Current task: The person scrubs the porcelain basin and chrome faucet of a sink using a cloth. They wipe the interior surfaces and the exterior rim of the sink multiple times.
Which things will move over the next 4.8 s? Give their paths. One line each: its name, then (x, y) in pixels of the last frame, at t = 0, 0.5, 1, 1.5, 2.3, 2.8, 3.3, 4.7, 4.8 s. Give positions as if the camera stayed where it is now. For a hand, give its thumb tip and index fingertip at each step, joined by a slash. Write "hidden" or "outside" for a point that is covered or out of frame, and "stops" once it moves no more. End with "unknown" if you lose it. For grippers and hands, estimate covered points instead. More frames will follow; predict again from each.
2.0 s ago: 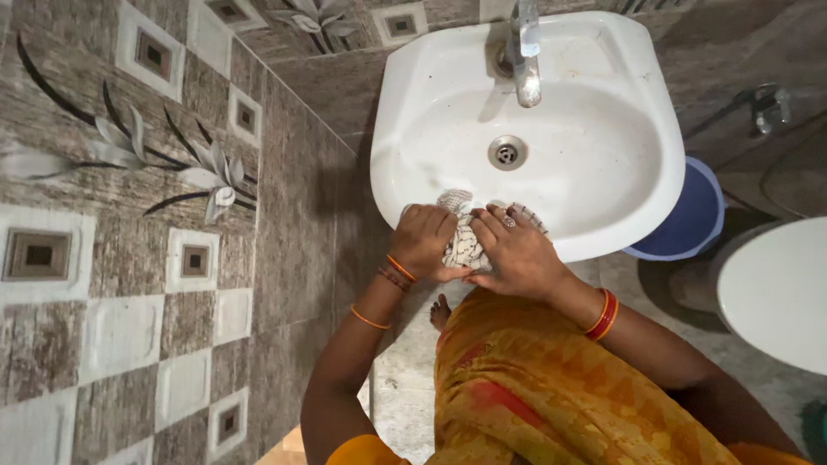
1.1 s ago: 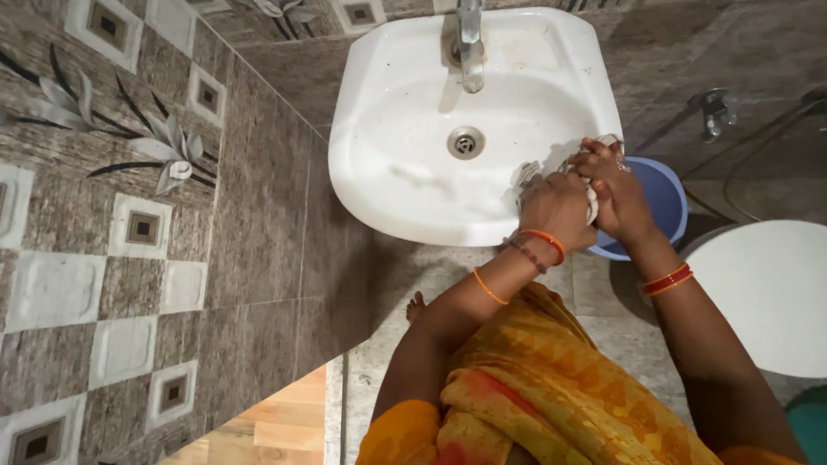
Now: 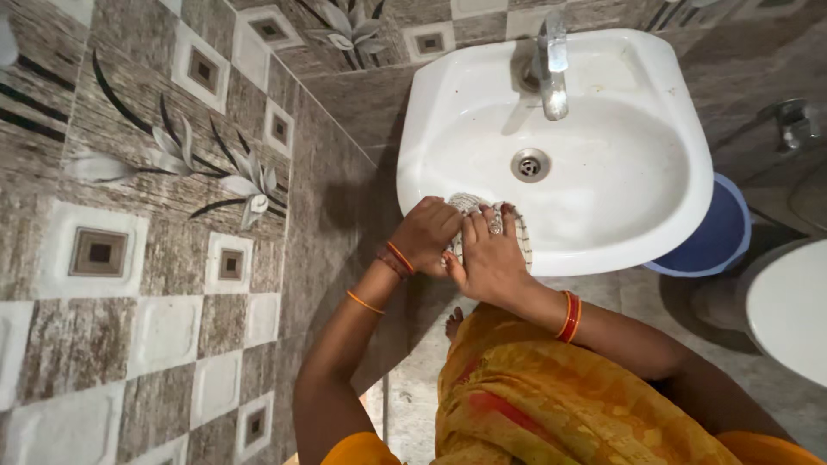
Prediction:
white checked cloth: (468, 230) (474, 239) (580, 257) (675, 213) (559, 255) (479, 237) (513, 248) (613, 250) (583, 252)
left hand: (459, 257)/(460, 223) (472, 251)/(464, 222) (583, 280)/(564, 244) (682, 246)/(662, 222) (543, 279)/(543, 251) (464, 264)/(467, 231) (513, 270)/(503, 235) (602, 271)/(596, 252) (569, 276)/(565, 255)
right hand: (450, 258)/(471, 219) (461, 261)/(472, 221) (579, 281)/(579, 241) (686, 235)/(666, 206) (550, 272)/(562, 238) (463, 260)/(481, 229) (507, 274)/(516, 236) (606, 263)/(613, 235) (572, 271)/(583, 242)

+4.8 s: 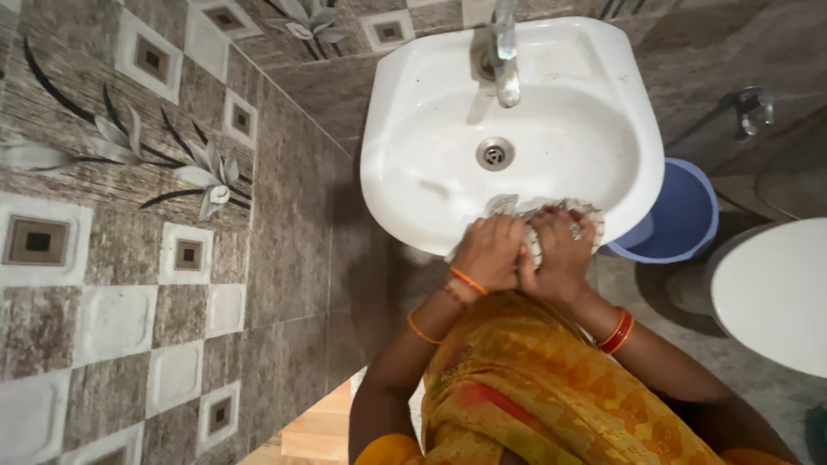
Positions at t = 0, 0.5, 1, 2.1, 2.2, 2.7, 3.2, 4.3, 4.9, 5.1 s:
white checked cloth: (532, 230) (434, 224) (465, 232) (615, 207) (607, 213) (460, 229) (437, 223) (624, 194) (510, 240) (453, 230)
left hand: (521, 254)/(517, 233) (420, 246)/(423, 220) (462, 253)/(455, 221) (609, 239)/(603, 217) (600, 244)/(594, 223) (452, 257)/(443, 229) (436, 246)/(425, 219) (631, 227)/(615, 211) (508, 255)/(497, 239) (440, 261)/(437, 222)
right hand: (522, 248)/(532, 220) (420, 242)/(436, 210) (459, 251)/(466, 217) (617, 229)/(613, 202) (606, 228)/(607, 204) (449, 237)/(462, 219) (434, 234)/(446, 216) (629, 208)/(625, 191) (501, 259)/(511, 223) (438, 255)/(449, 213)

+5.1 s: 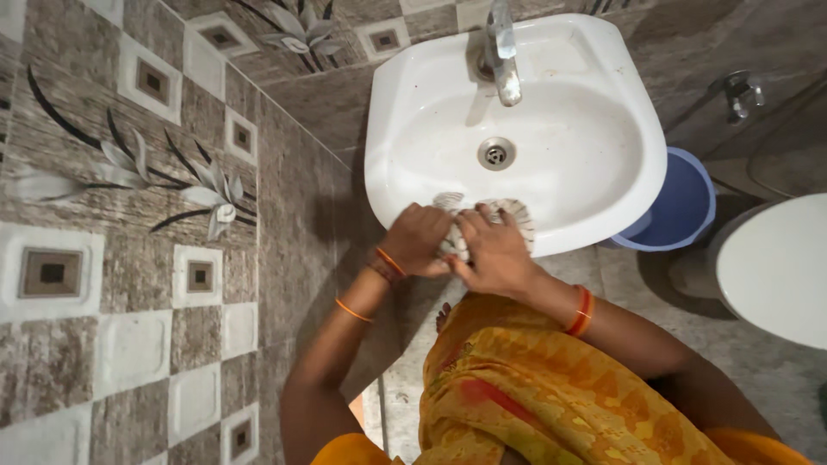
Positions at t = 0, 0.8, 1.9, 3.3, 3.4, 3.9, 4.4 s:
white checked cloth: (465, 230) (479, 234) (616, 206) (512, 236) (535, 239) (636, 200) (602, 218)
left hand: (454, 262)/(448, 223) (483, 254)/(466, 224) (615, 236)/(602, 220) (517, 257)/(498, 241) (540, 258)/(520, 243) (646, 239)/(619, 193) (593, 243)/(586, 226)
right hand: (452, 256)/(460, 214) (479, 255)/(482, 222) (616, 219)/(617, 200) (515, 257)/(519, 225) (537, 255)/(540, 225) (640, 222)/(632, 198) (598, 233)/(602, 211)

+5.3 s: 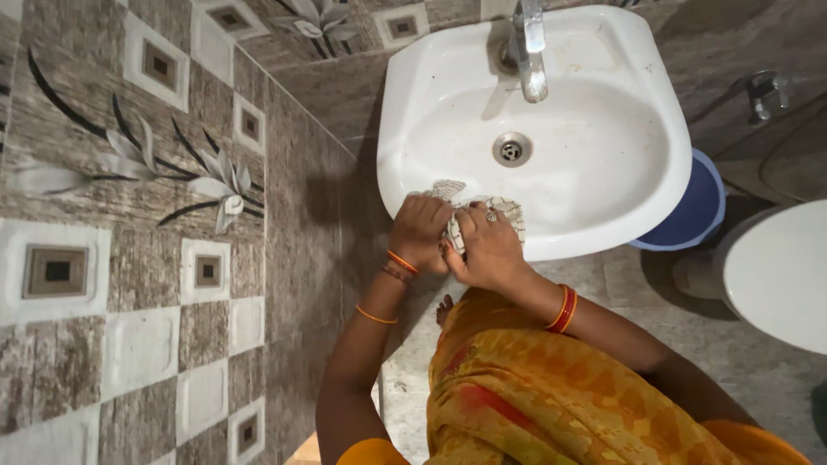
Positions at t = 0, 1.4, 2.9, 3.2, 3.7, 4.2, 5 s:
white checked cloth: (460, 222) (641, 206) (529, 241) (633, 222) (653, 203) (516, 240) (555, 246)
left hand: (455, 241)/(449, 211) (640, 233)/(630, 218) (532, 261)/(518, 243) (640, 253)/(618, 234) (649, 237)/(638, 217) (503, 266)/(502, 228) (565, 265)/(557, 235)
right hand: (446, 243)/(458, 213) (642, 231)/(644, 204) (536, 268)/(534, 230) (643, 249)/(627, 218) (655, 229)/(652, 204) (510, 268)/(512, 228) (558, 271)/(562, 225)

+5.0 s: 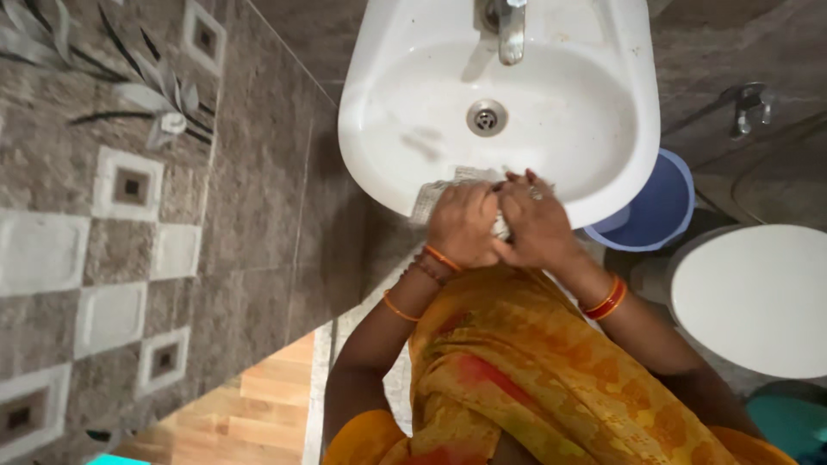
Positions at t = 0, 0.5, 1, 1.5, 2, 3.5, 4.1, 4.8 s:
white checked cloth: (491, 209) (582, 200) (485, 210) (398, 177) (436, 200) (464, 217) (411, 199) (518, 229)
left hand: (497, 230)/(491, 197) (589, 232)/(588, 200) (486, 229)/(486, 205) (391, 197)/(394, 168) (430, 221)/(429, 197) (449, 237)/(455, 211) (410, 222)/(408, 187) (527, 242)/(505, 223)
right hand: (491, 236)/(502, 190) (582, 226)/(585, 189) (485, 229)/(493, 196) (388, 189)/(404, 155) (433, 224)/(445, 183) (451, 240)/(470, 200) (401, 225)/(415, 184) (519, 258)/(520, 214)

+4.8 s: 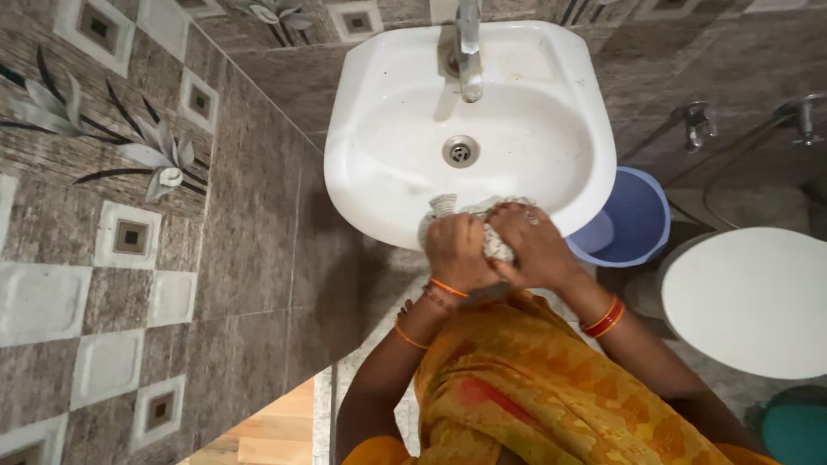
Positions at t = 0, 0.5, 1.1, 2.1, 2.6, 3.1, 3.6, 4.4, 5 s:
white checked cloth: (491, 232) (577, 199) (478, 220) (423, 220) (556, 212) (568, 192) (459, 221) (385, 208) (509, 230)
left hand: (501, 245)/(479, 228) (582, 233)/(569, 205) (470, 245)/(465, 225) (427, 240)/(415, 218) (567, 242)/(549, 220) (575, 222)/(558, 200) (451, 247)/(447, 222) (385, 228)/(379, 206) (515, 253)/(497, 226)
right hand: (495, 261)/(492, 218) (581, 224)/(577, 190) (470, 244)/(481, 208) (425, 244)/(433, 208) (568, 240)/(559, 206) (567, 209)/(567, 184) (450, 243)/(463, 209) (382, 230)/(395, 197) (515, 253)/(510, 216)

